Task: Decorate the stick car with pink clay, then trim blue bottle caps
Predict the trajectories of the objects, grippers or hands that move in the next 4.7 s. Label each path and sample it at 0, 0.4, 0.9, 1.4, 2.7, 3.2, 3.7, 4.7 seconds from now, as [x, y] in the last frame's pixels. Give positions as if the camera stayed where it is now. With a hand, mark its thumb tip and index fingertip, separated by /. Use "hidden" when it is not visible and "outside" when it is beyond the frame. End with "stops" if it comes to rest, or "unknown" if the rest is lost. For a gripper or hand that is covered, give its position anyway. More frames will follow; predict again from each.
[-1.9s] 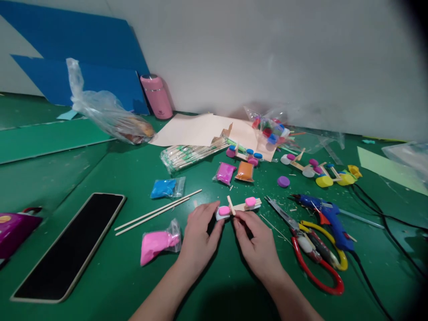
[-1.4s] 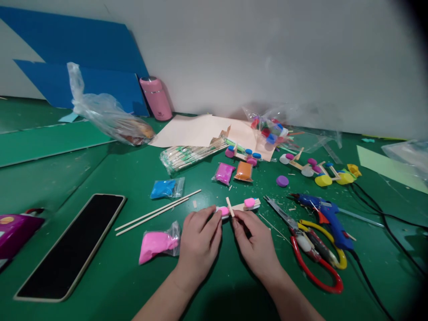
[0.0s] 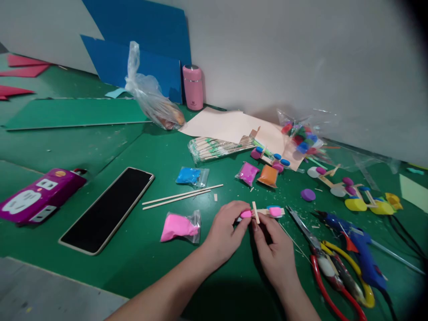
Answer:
left hand: [249, 218]/[257, 212] [249, 218]/[259, 213] [249, 218]/[259, 212] [249, 220]/[258, 212] [239, 228]/[248, 212] [238, 231]/[251, 215] [237, 231]/[251, 217] [246, 224]/[247, 207]
right hand: [256, 227]/[251, 215] [255, 227]/[250, 215] [256, 227]/[250, 215] [256, 228]/[250, 215] [257, 225]/[250, 214] [259, 225]/[251, 213] [259, 226]/[251, 213] [301, 231]/[291, 224]

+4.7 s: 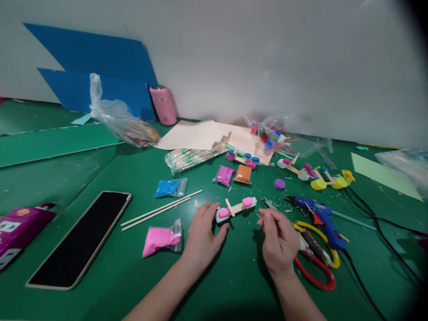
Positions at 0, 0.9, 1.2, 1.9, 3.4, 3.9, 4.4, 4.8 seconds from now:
wooden stick car with white wheels and pink clay: [236, 210] [229, 217] stops
small zip bag of light pink clay: [162, 240] [162, 240] [162, 240] [162, 240] [222, 278] [235, 290] [231, 287] [238, 294]
left hand: [224, 223]/[223, 207] [211, 220]/[215, 197] [202, 233]/[205, 210] [213, 234]/[218, 212] [215, 281]/[222, 266] [215, 293]/[232, 282] [218, 288]/[226, 279] [220, 296]/[235, 281]
right hand: [266, 217]/[258, 213] [249, 225]/[248, 202] [249, 226]/[249, 204] [249, 228]/[247, 207] [252, 270]/[243, 267] [245, 271]/[243, 263] [252, 278]/[244, 281] [251, 289]/[233, 285]

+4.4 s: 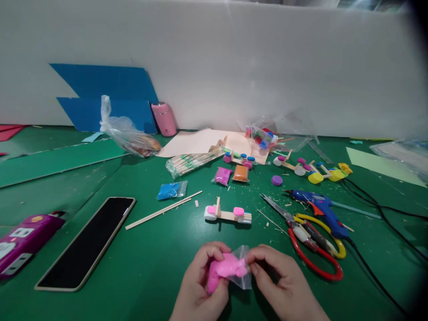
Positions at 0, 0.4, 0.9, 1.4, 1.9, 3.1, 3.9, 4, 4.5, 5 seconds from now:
small zip bag of light pink clay: [229, 269] [235, 275] [243, 281] [238, 283] [229, 287] [223, 272] [219, 261] [195, 242] [169, 233] [167, 226]
small lump of pink clay: hidden hidden hidden hidden hidden hidden [267, 272] [283, 242] [252, 238] [255, 242]
left hand: [219, 277]/[225, 265] [222, 287]/[234, 268] [224, 295]/[240, 270] [231, 287]/[237, 267] [235, 298]/[231, 253] [240, 288]/[225, 266] [235, 264]/[220, 259] [209, 241]/[199, 243] [171, 216]/[173, 221] [171, 218]/[166, 221]
right hand: [251, 265]/[244, 269] [248, 271]/[232, 270] [250, 276]/[235, 277] [241, 288]/[238, 298] [242, 289]/[248, 296] [247, 276]/[241, 279] [273, 264]/[269, 273] [291, 243]/[281, 253] [256, 242]/[247, 236] [252, 249]/[255, 246]

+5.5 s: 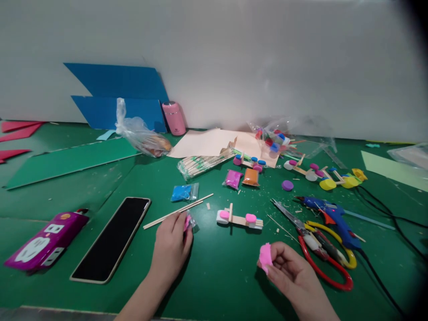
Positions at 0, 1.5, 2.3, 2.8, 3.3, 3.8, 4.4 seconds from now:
small zip bag of light pink clay: [188, 221] [225, 272] [228, 269] [233, 273] [234, 278] [210, 259] hidden
small lump of pink clay: [265, 257] [266, 262] [277, 248] [265, 256] [269, 259] [264, 250] [265, 266]
left hand: [192, 229]/[192, 215] [232, 266]/[240, 262] [227, 249]/[232, 252] [237, 257]/[239, 268] [234, 258]/[236, 270] [205, 246]/[210, 249] [206, 187]/[210, 183]
right hand: [265, 268]/[269, 266] [249, 263]/[252, 269] [255, 251]/[263, 256] [244, 259]/[256, 260] [244, 260]/[259, 262] [251, 257]/[254, 248] [269, 264]/[260, 253]

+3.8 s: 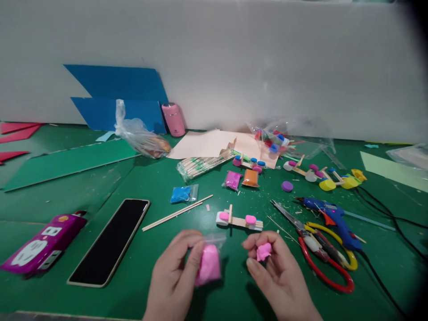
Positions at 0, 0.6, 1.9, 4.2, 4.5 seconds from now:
small zip bag of light pink clay: [209, 261] hidden [198, 187] stops
small lump of pink clay: [263, 251] [265, 268] hidden hidden hidden
left hand: [204, 248]/[210, 251] [205, 188]/[210, 184] [264, 246]/[291, 236] unknown
right hand: [251, 259]/[254, 250] [269, 266]/[260, 254] unknown

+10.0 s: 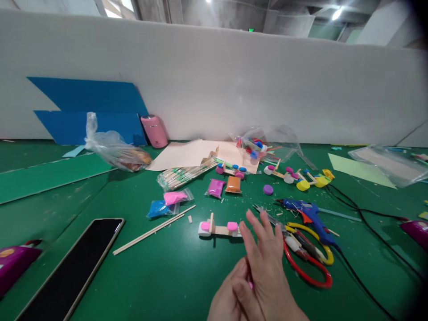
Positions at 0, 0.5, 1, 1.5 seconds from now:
small lump of pink clay: [251, 285] [230, 262] [225, 268] [225, 269]
left hand: [250, 268]/[261, 252] [233, 241]/[241, 229] [222, 236]/[240, 233] [229, 242]/[238, 234]
right hand: [223, 286]/[236, 226] [245, 282]/[236, 256] [238, 290]/[226, 264] [238, 292]/[227, 264]

